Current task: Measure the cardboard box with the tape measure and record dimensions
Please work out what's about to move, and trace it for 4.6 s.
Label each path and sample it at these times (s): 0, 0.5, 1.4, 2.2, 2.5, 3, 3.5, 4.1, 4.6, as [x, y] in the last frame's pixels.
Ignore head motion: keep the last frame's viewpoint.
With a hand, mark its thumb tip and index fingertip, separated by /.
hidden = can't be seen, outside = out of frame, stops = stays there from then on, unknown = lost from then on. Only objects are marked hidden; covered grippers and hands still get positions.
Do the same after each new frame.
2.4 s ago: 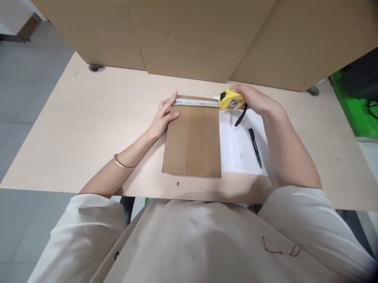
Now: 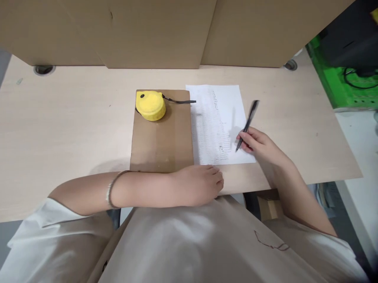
black pen: [247, 125] [259, 163] [257, 159] [260, 158] [259, 159] [260, 158] [260, 158] [264, 158] [266, 160]
left hand: [216, 192]/[219, 188] [217, 198]/[219, 169] [216, 191]/[219, 172] [217, 191]/[225, 173] stops
right hand: [235, 136]/[240, 143] [219, 161]/[231, 162] [222, 160]/[231, 166] [221, 160]/[233, 166] [222, 159]/[233, 166] [221, 159]/[234, 165] [222, 159]/[235, 166] [225, 158]/[236, 165] [226, 158]/[236, 165]

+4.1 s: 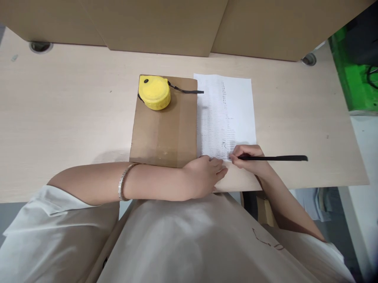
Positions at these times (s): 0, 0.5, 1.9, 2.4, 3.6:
black pen: [270, 158] [272, 159] [271, 157] [272, 160] [231, 121]
left hand: [216, 188]/[226, 170] [215, 188]/[225, 170] [214, 188]/[223, 171] [215, 187]/[224, 170] [204, 181]/[217, 174]
right hand: [228, 155]/[239, 163] [230, 155]/[239, 163] [229, 155]/[240, 163] [229, 156]/[241, 163] [220, 124]/[238, 134]

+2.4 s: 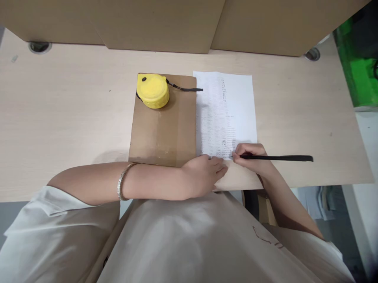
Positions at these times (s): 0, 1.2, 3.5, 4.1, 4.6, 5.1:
small brown cardboard box: [164, 119] [164, 119] hidden [186, 127] [185, 125] [146, 127]
yellow tape measure: [153, 90] [153, 90] [174, 32] [211, 32] [162, 25] [208, 25]
black pen: [274, 158] [232, 119] [226, 123] stops
left hand: [215, 186]/[225, 169] [204, 181]/[217, 174] unknown
right hand: [230, 154]/[242, 161] [221, 122]/[239, 132] [157, 5]/[176, 39] [203, 6]/[205, 46] outside/[163, 32] outside/[205, 32]

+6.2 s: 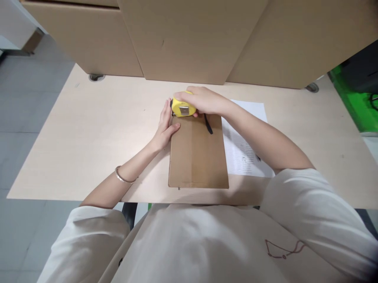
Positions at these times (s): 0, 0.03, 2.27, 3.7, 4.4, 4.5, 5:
small brown cardboard box: [197, 147] [198, 147] [198, 133] [195, 144] stops
yellow tape measure: [184, 106] [186, 106] [275, 108] hidden [250, 116] stops
right hand: [171, 95]/[187, 103] [175, 95]/[191, 103] [276, 92]/[263, 101] unknown

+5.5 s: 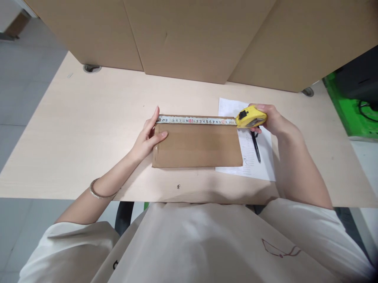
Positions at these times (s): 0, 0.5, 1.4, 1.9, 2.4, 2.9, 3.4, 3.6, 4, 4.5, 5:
small brown cardboard box: [197, 141] [196, 142] [204, 142] [203, 145] [194, 132] [197, 125] stops
yellow tape measure: [250, 117] [211, 113] [241, 113] [248, 114] [186, 96] [187, 100] stops
black pen: [255, 145] [255, 145] [255, 145] [255, 145] [258, 144] [259, 143] [297, 157] [283, 169] [279, 170] [282, 168] [282, 169]
right hand: [248, 106]/[247, 119] [202, 109]/[210, 110] [229, 115]/[231, 107] [240, 107]/[245, 116] [179, 100]/[187, 89] [253, 137]/[263, 147] [249, 158]/[259, 160] [240, 165]/[251, 167] [238, 167]/[249, 173] stops

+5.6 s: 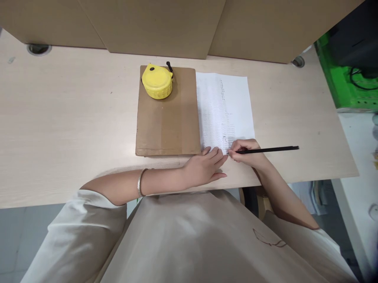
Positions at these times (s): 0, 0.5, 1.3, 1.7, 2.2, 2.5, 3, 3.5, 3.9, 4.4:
black pen: [265, 150] [266, 150] [269, 151] [270, 152] [270, 152] [272, 152] [275, 152] [273, 152] [273, 152] [240, 128]
right hand: [225, 152]/[236, 157] [226, 151]/[237, 157] [228, 151]/[240, 158] [229, 151]/[239, 158] [228, 151]/[242, 158] [227, 150]/[243, 157] [230, 151]/[244, 157] [230, 151]/[242, 158] [229, 152]/[243, 158] [231, 131]/[247, 146]

